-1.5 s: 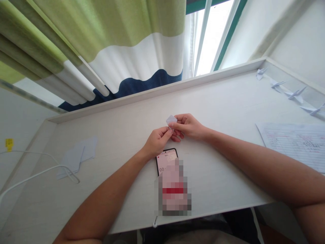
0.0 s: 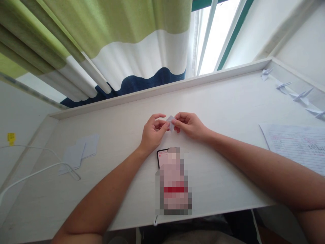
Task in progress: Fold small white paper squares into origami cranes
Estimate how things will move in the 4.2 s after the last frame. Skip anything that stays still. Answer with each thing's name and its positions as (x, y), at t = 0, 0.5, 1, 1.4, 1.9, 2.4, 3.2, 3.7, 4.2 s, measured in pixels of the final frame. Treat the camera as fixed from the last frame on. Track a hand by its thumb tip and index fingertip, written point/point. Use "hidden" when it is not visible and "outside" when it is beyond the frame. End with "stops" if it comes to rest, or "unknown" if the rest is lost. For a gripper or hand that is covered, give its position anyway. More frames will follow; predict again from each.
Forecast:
right hand: (170, 120)/(174, 124) (174, 117)/(177, 117) (172, 118)/(176, 118) (171, 120)/(176, 116) (169, 124)/(175, 119) (168, 126)/(173, 123) (168, 127)/(174, 125) (169, 125)/(174, 125) (171, 123)/(171, 120)

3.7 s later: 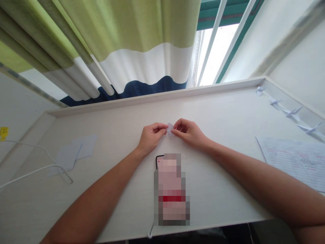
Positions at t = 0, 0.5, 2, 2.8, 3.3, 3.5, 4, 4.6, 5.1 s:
small folded white paper: (170, 129) (171, 130) (173, 139) (175, 138) (175, 139) (175, 139) (173, 137) (171, 127) (171, 129)
left hand: (168, 129)/(169, 128) (168, 133)/(167, 128) (172, 135)/(172, 134) (173, 136)/(173, 137) (173, 137)/(175, 135) (173, 136)/(174, 136) (171, 135)/(172, 135) (169, 127)/(167, 120) (174, 129)/(171, 131)
right hand: (170, 131)/(175, 131) (172, 129)/(172, 126) (175, 134)/(173, 136) (179, 131)/(175, 133) (177, 135)/(174, 137) (177, 135)/(174, 138) (177, 132)/(175, 135) (171, 127)/(175, 133) (171, 130)/(175, 134)

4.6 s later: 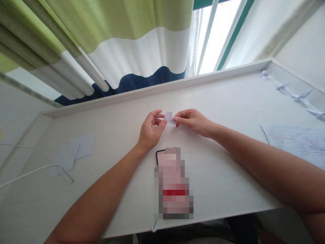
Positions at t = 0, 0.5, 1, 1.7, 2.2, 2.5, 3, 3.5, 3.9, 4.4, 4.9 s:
small folded white paper: (170, 120) (170, 123) (168, 125) (169, 126) (171, 129) (171, 129) (170, 128) (169, 125) (171, 124) (169, 120) (170, 123)
left hand: (168, 121)/(165, 113) (173, 122)/(170, 124) (172, 122)/(170, 127) (173, 124)/(171, 128) (175, 126)/(173, 132) (176, 126)/(174, 131) (175, 125)/(172, 132) (173, 125)/(171, 130) (173, 127)/(170, 123) (169, 121)/(166, 117) (170, 124)/(168, 118)
right hand: (169, 121)/(174, 126) (169, 123)/(174, 128) (170, 122)/(174, 130) (170, 127)/(175, 132) (170, 124)/(175, 131) (171, 123)/(177, 131) (168, 129)/(179, 136) (169, 128)/(177, 129) (172, 119)/(179, 126) (181, 116)/(178, 115) (176, 114)/(174, 115)

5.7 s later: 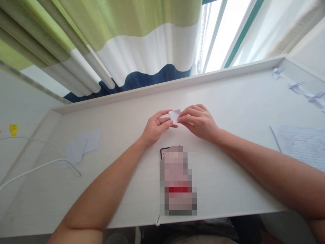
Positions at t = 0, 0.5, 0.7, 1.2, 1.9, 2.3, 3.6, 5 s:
small folded white paper: (175, 116) (173, 116) (173, 119) (173, 121) (178, 123) (179, 124) (180, 126) (176, 127)
left hand: (175, 121)/(173, 112) (175, 122)/(172, 112) (175, 124)/(173, 114) (176, 123)/(174, 120) (177, 125)/(177, 123) (176, 128)/(177, 120) (180, 124)/(175, 123) (176, 122)/(173, 123)

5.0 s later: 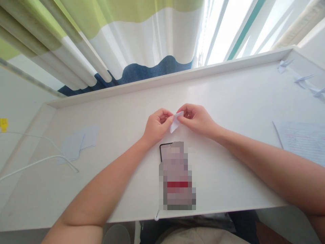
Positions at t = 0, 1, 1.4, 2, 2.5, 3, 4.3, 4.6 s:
small folded white paper: (176, 122) (171, 123) (169, 125) (170, 125) (172, 126) stops
left hand: (176, 117)/(173, 118) (174, 119)/(171, 118) (174, 121)/(172, 121) (178, 119)/(172, 122) (179, 119)/(173, 122) (183, 123)/(171, 119) (183, 125)/(179, 124) (185, 125)/(179, 125)
right hand: (179, 119)/(178, 117) (180, 125)/(177, 127) (176, 126)/(177, 128) (175, 126)/(177, 124) (176, 122)/(177, 123) (176, 117)/(179, 121) (176, 116)/(178, 121) (176, 119)/(176, 122)

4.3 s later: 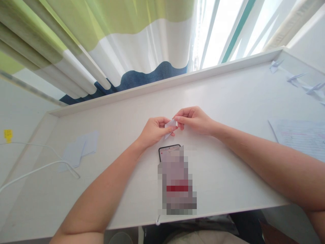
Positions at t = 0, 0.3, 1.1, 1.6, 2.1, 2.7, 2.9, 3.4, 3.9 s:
small folded white paper: (171, 126) (171, 127) (172, 131) (172, 128) (175, 123) (174, 120) stops
left hand: (180, 128)/(177, 127) (181, 128)/(177, 128) (180, 125)/(178, 128) (180, 121)/(177, 123) (180, 125)/(177, 126) (180, 123)/(176, 127) (180, 121)/(174, 128) (182, 123)/(177, 129) (174, 124)/(177, 117)
right hand: (172, 120)/(176, 124) (173, 123)/(174, 125) (172, 124)/(175, 125) (172, 121)/(176, 123) (174, 114)/(179, 118) (169, 122)/(175, 125) (170, 121)/(174, 123) (173, 117)/(178, 124) (174, 114)/(175, 109)

